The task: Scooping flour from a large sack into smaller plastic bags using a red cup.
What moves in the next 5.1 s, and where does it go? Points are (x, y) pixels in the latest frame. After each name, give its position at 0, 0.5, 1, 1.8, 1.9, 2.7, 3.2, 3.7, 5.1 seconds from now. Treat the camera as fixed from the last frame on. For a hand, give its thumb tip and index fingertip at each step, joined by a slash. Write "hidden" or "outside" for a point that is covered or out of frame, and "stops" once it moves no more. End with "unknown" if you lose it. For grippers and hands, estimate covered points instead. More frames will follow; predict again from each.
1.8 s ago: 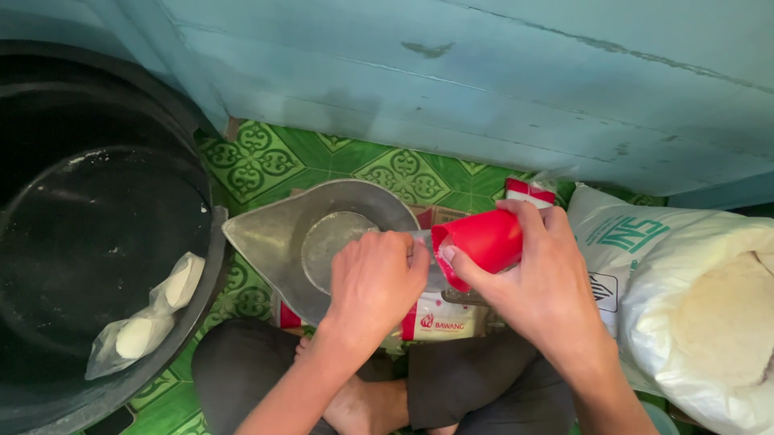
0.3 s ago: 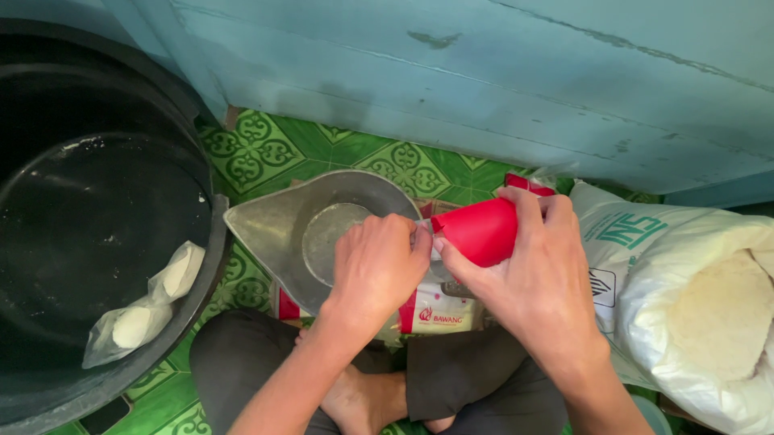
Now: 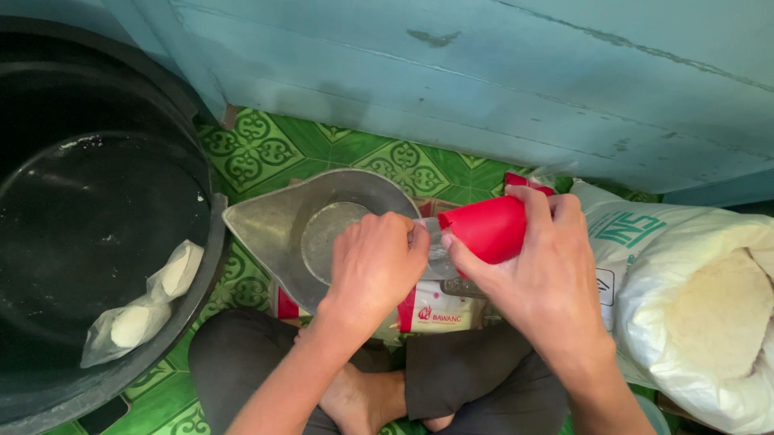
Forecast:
right hand: (452, 245)/(514, 189) (455, 246)/(515, 185) (451, 248)/(511, 188) (446, 247)/(506, 186) (447, 245)/(508, 185) (485, 245)/(522, 192) (451, 241)/(510, 184) (440, 243)/(503, 186) (472, 246)/(510, 192)

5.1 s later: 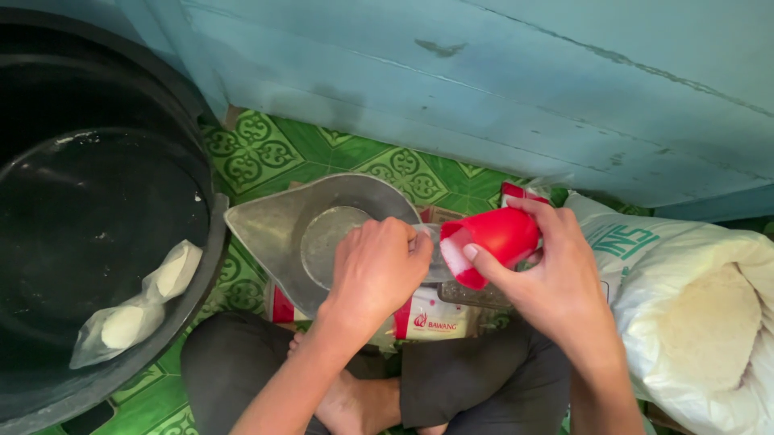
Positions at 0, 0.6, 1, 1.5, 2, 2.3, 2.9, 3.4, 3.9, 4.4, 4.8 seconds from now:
red plastic cup: (489, 243) (473, 234) (472, 235) (471, 234) (474, 232) (487, 241) (475, 234) stops
right hand: (477, 256)/(514, 204) (440, 247)/(506, 195) (433, 248)/(504, 196) (434, 250)/(503, 195) (439, 249)/(506, 192) (463, 252)/(513, 202) (442, 252)/(507, 192) (436, 253)/(506, 189) (439, 252)/(506, 188) stops

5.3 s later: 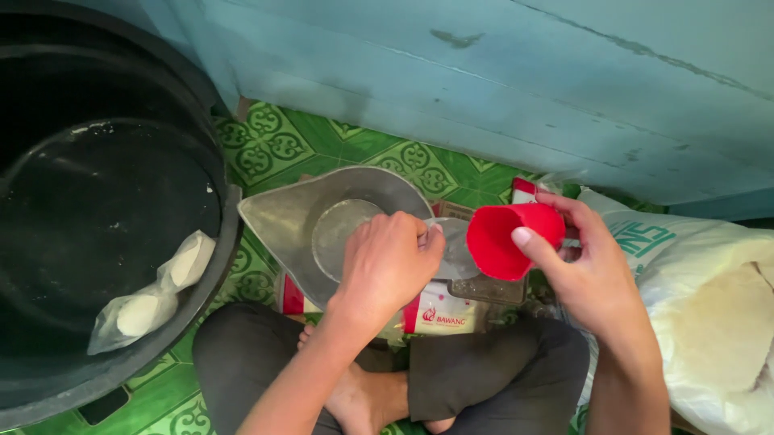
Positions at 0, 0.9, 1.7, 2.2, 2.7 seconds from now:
red plastic cup: (513, 238) (553, 343) (531, 361) (524, 361) (520, 362)
small clear plastic bag of flour: (450, 250) (427, 248) (439, 258) (435, 244) (455, 255)
left hand: (434, 234)/(411, 260) (419, 219)/(424, 211) (453, 223)/(462, 208) (423, 276)/(422, 278) (438, 332)/(446, 332)
right hand: (524, 238)/(540, 201) (591, 342)/(555, 323) (565, 363)/(535, 341) (556, 361)/(524, 340) (551, 359)/(512, 342)

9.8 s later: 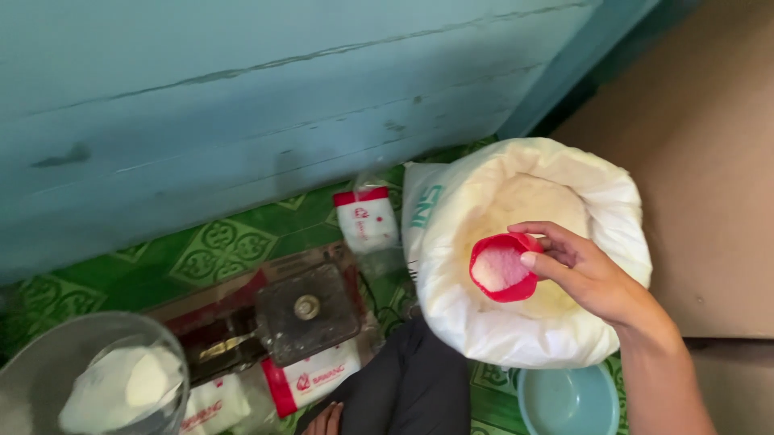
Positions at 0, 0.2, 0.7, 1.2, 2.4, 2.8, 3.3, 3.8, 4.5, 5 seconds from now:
red plastic cup: (505, 266) (446, 278) (277, 327) (215, 326) (199, 333) (188, 338) (182, 341) (180, 342) (178, 343) (190, 333)
small clear plastic bag of flour: (123, 387) (123, 387) (123, 387) (119, 399) (157, 377) stops
right hand: (530, 261)/(513, 234) (469, 273)/(451, 242) (288, 329)/(278, 282) (195, 351)/(225, 278) (182, 367)/(202, 291) (173, 374)/(190, 297) (168, 377)/(183, 299) (167, 377)/(177, 299) (165, 382)/(175, 301) (178, 373)/(188, 293)

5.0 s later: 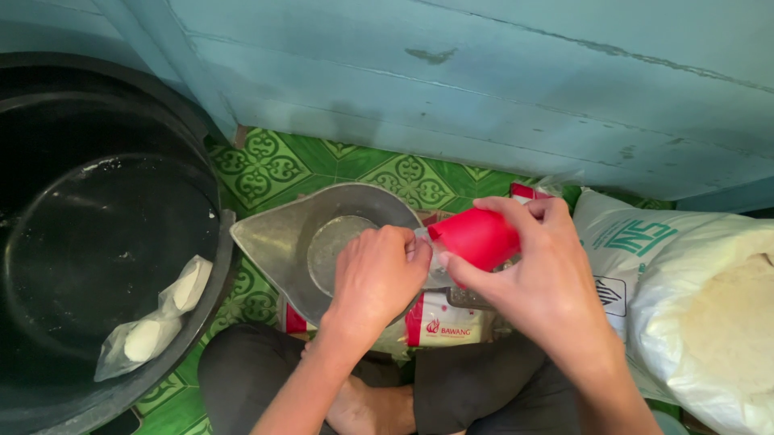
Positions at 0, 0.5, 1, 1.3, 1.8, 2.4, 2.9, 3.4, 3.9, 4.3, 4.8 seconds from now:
right hand: (452, 267)/(483, 206) (473, 262)/(498, 208) (449, 267)/(481, 207) (442, 268)/(475, 208) (440, 270)/(474, 208) (442, 269)/(474, 208) (441, 269)/(473, 207) (444, 270)/(476, 206) stops

